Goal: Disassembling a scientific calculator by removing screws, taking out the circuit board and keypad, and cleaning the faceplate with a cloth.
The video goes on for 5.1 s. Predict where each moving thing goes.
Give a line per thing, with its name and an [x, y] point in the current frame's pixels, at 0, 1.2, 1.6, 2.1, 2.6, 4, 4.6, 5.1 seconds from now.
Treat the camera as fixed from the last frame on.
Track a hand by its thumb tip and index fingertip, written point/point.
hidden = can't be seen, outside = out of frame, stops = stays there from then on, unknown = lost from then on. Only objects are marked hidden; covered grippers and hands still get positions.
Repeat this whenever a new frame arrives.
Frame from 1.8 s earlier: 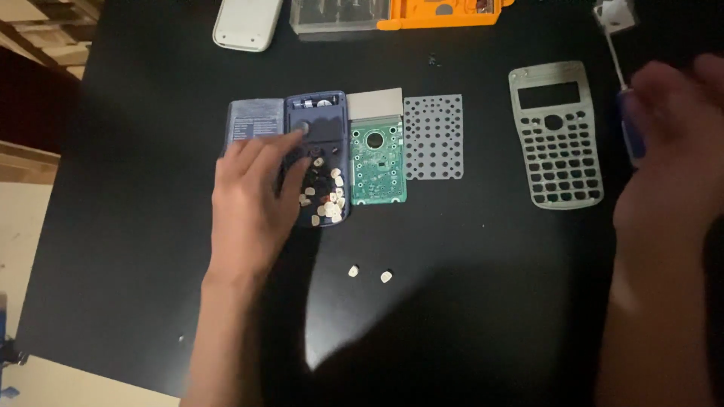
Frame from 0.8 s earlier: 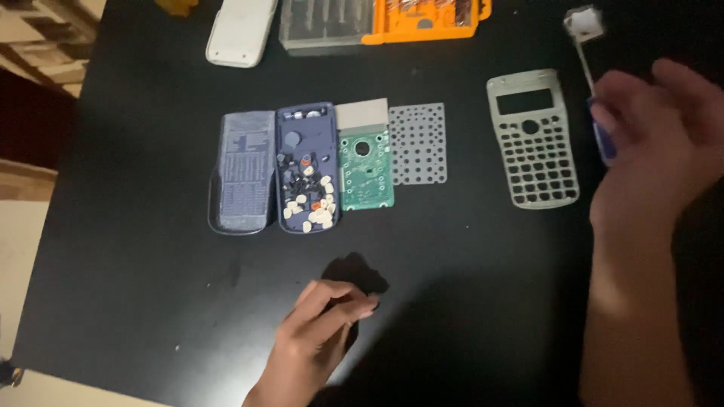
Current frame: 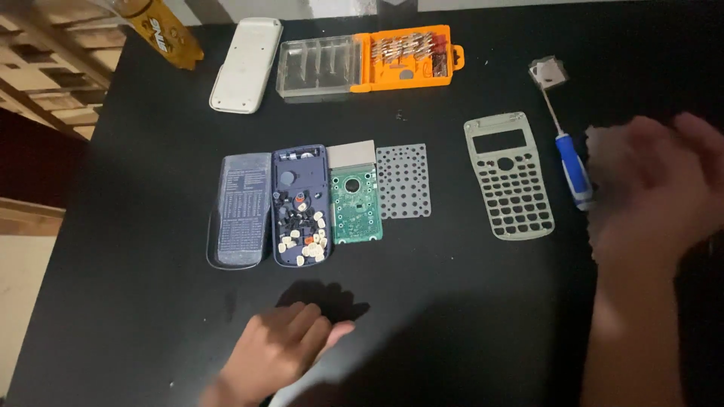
grey cleaning cloth: [605, 181] [615, 134] [615, 134] [615, 134] [615, 134] [615, 134] [615, 134] hidden
orange and black screwdriver: hidden hidden [631, 178] [584, 167] [483, 64] [398, 73] stops
left hand: [350, 331]/[307, 347] [581, 265]/[545, 276] [583, 244]/[563, 218] [566, 228]/[558, 226] [576, 251]/[565, 267] [571, 241]/[551, 265] [555, 258]/[538, 266] [567, 257]/[568, 270]
right hand: [653, 139]/[678, 122] [715, 166]/outside [641, 166]/[664, 121] [576, 191]/[597, 122] [500, 84]/[500, 57] [535, 108]/[537, 87] [403, 72]/[392, 55] [447, 50]/[437, 33]

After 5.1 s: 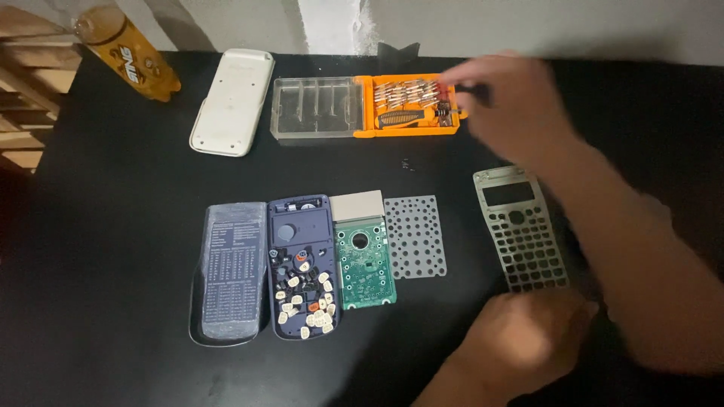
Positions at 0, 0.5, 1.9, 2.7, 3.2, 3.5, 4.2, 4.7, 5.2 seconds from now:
grey cleaning cloth: hidden hidden [653, 257] [670, 249] [701, 295] [654, 335] [633, 304] stops
blue-handled screwdriver: [598, 206] [598, 206] [690, 240] [617, 313] [656, 343] [646, 325] [634, 331] [626, 322] [631, 329]
left hand: [593, 319]/[589, 328] [531, 250]/[533, 234] [602, 281]/[579, 245] [543, 260]/[547, 235] [570, 290]/[613, 283] [567, 279]/[564, 231] [566, 266]/[561, 238] [555, 259]/[555, 236] [542, 252]/[544, 237]
right hand: [459, 97]/[447, 80] [590, 221]/[605, 206] [599, 251]/[606, 219] [596, 298]/[554, 331] [609, 303]/[564, 331] [600, 324]/[582, 348] [576, 288]/[554, 232] [568, 269]/[545, 269] [578, 279]/[556, 254]

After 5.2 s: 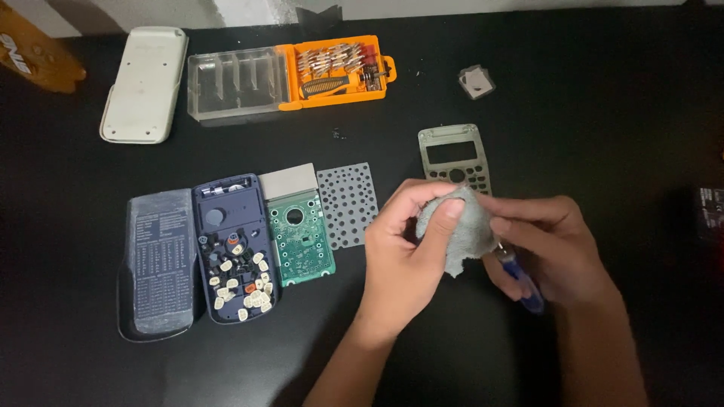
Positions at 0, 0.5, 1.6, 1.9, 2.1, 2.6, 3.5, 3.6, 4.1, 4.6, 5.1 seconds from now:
grey cleaning cloth: [464, 230] [470, 232] [492, 245] [508, 253] [511, 266] [484, 250] [503, 239] [499, 242] [495, 230] [479, 231] [492, 228]
blue-handled screwdriver: [509, 262] hidden hidden hidden hidden [542, 281] [522, 273] [520, 273] [507, 268] [513, 274] [524, 275]
left hand: [457, 204]/[461, 190] [459, 209]/[463, 193] [474, 223]/[476, 208] [478, 218]/[477, 192] [477, 219]/[490, 197] [453, 207]/[463, 194] [465, 210]/[475, 205] [459, 207]/[470, 202] [455, 202]/[460, 198] [460, 202]/[452, 180] [475, 209]/[474, 186]
right hand: [498, 228]/[475, 206] [482, 225]/[479, 250] [488, 233]/[463, 216] [502, 234]/[477, 236] [495, 243]/[488, 266] [511, 244]/[473, 218] [480, 231]/[470, 211] [492, 224]/[481, 222] [573, 182]/[472, 162] [500, 213]/[483, 197] [475, 227]/[491, 190]

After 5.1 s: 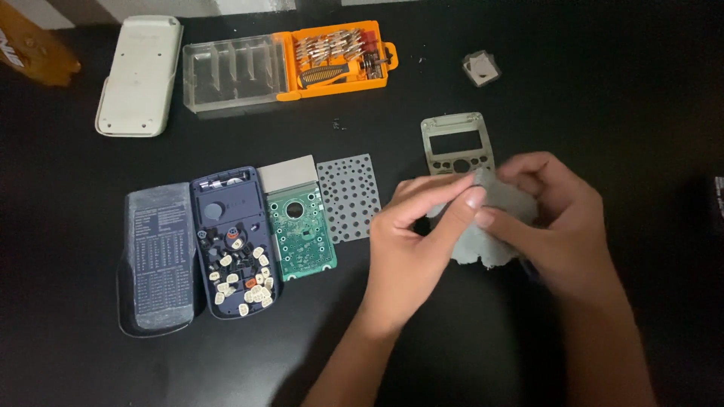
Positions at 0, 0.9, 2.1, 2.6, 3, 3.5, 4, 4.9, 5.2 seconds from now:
silver calculator faceplate: [460, 162] [460, 162] [427, 170] [441, 158] [479, 186] [472, 218] [509, 198] [511, 185] [510, 184]
grey cleaning cloth: [496, 220] [558, 183] [556, 193] [481, 193] [473, 195] [478, 221] [515, 214] hidden hidden
left hand: [477, 201]/[476, 178] [449, 198]/[433, 166] [454, 188]/[448, 134] [452, 183]/[456, 141] [440, 207]/[473, 157] [470, 205]/[469, 200] [464, 217]/[495, 174] [495, 235]/[488, 172] [492, 238]/[489, 183]
right hand: [478, 220]/[495, 182] [528, 187]/[526, 160] [518, 193]/[530, 180] [478, 197]/[471, 199] [473, 210]/[482, 201] [488, 213]/[484, 240] [493, 198]/[496, 197] [501, 196]/[505, 171] [503, 195]/[508, 180]

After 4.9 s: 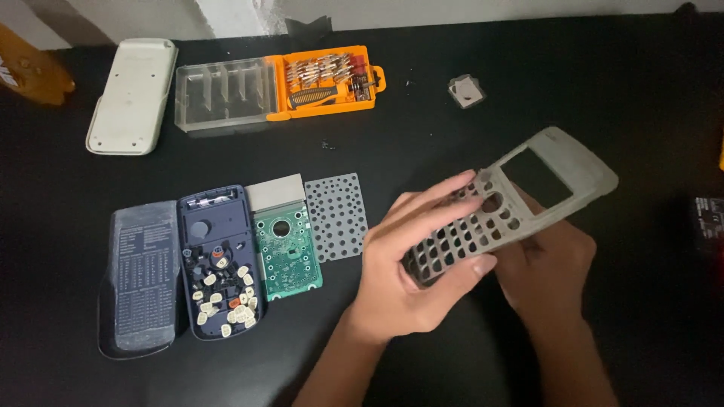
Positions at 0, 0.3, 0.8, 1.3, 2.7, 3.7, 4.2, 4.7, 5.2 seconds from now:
silver calculator faceplate: [498, 211] [497, 211] [484, 212] [439, 170] [503, 212] [500, 214] [499, 214] [503, 207] [442, 190]
grey cleaning cloth: hidden hidden [503, 240] [499, 215] hidden [493, 203] [515, 249] [530, 242] [532, 226]
left hand: [484, 259]/[476, 197] [482, 262]/[478, 207] [471, 254]/[471, 208] [408, 202]/[435, 179] [489, 261]/[484, 216] [492, 263]/[482, 223] [485, 258]/[479, 225] [491, 256]/[482, 211] [468, 226]/[439, 183]
right hand: [493, 217]/[496, 192] [494, 216]/[499, 201] [494, 222]/[490, 235] [488, 219]/[492, 211] [492, 229]/[485, 238] [499, 235]/[498, 245] [501, 238]/[497, 244] [509, 236]/[509, 244] [534, 219]/[530, 244]

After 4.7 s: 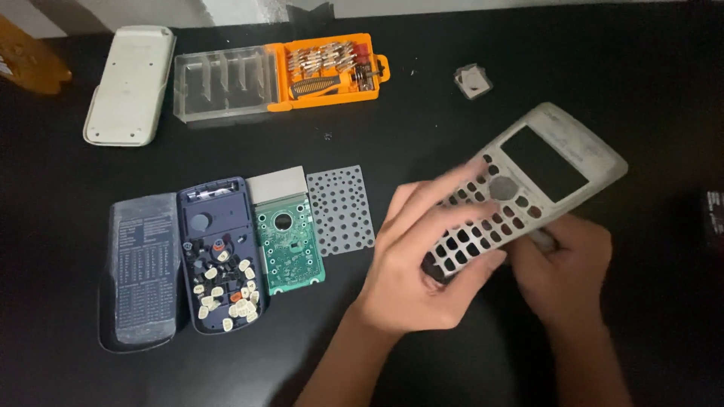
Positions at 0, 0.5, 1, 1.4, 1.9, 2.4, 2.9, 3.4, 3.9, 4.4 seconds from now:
silver calculator faceplate: [509, 198] [446, 181] [484, 200] [462, 191] [467, 193] [482, 193] [453, 176] [464, 176] [457, 171] [482, 183]
grey cleaning cloth: [534, 235] [537, 219] [526, 211] [500, 226] [486, 224] [500, 210] [483, 222] [490, 217] [496, 221] [492, 225]
left hand: [496, 248]/[487, 202] [473, 218]/[443, 175] [472, 225]/[478, 192] [450, 214]/[455, 214] [456, 218]/[454, 225] [463, 218]/[460, 233] [432, 196]/[451, 182] [470, 215]/[466, 191] [452, 209]/[439, 163] [455, 215]/[471, 180]
right hand: [513, 229]/[512, 237] [539, 212]/[534, 237] [528, 203]/[520, 225] [502, 210]/[502, 239] [485, 219]/[493, 241] [496, 204]/[499, 236] [475, 214]/[488, 244] [488, 206]/[489, 241] [491, 209]/[500, 255] [487, 211]/[489, 248]

